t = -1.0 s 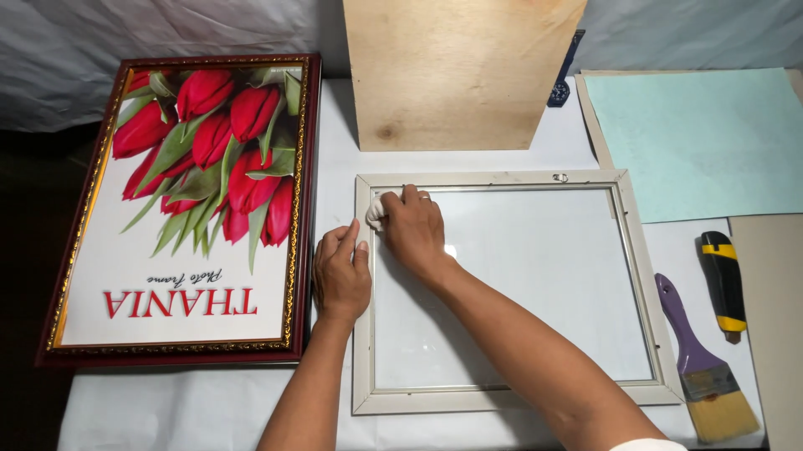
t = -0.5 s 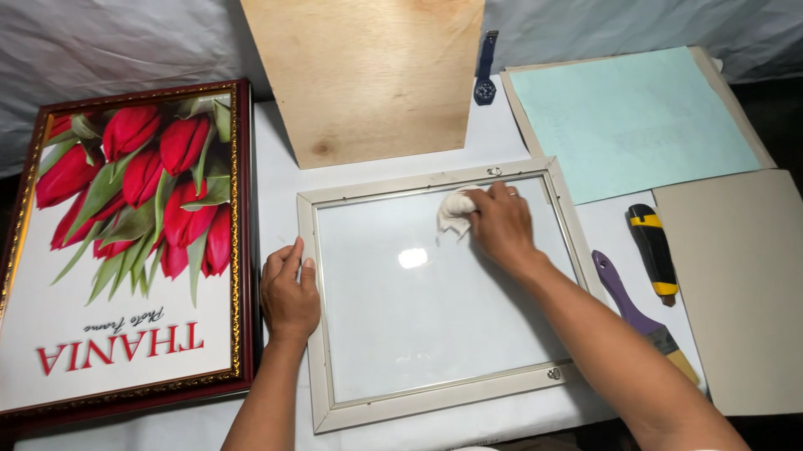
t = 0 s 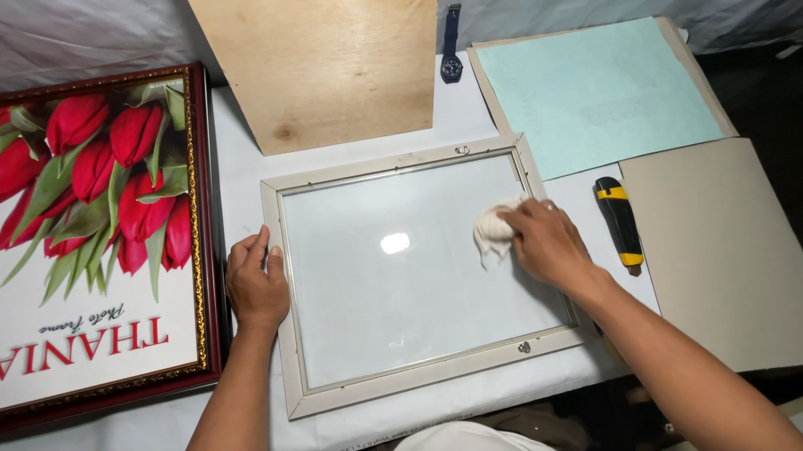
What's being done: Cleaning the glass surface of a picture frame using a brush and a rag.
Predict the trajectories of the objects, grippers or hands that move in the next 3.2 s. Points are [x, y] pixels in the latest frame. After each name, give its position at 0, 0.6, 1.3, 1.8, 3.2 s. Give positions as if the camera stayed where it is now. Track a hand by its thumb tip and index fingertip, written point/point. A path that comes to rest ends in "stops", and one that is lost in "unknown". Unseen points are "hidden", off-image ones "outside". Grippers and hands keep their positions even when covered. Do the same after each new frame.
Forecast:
white rag: [496, 231] [345, 359] [542, 293] [323, 331] [354, 280]
right hand: [519, 237]/[504, 220] [360, 371]/[355, 372] [553, 289]/[543, 299] [318, 332]/[318, 333] [365, 271]/[357, 281]

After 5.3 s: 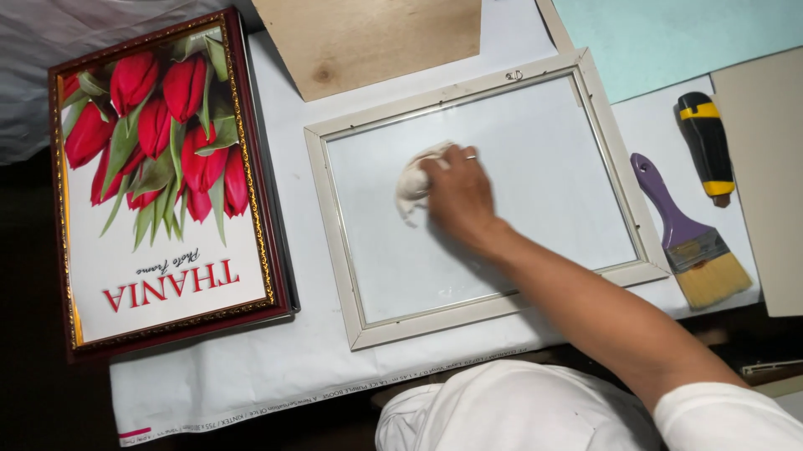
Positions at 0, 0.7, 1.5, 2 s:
white rag: [417, 180] [509, 137] [353, 170] [328, 221]
left hand: [89, 319]/[95, 299] [138, 393]/[162, 371] [298, 251]/[306, 236] [310, 254]/[308, 238]
right hand: [436, 183]/[423, 169] [535, 141]/[523, 125] [374, 159]/[363, 151] [347, 222]/[342, 223]

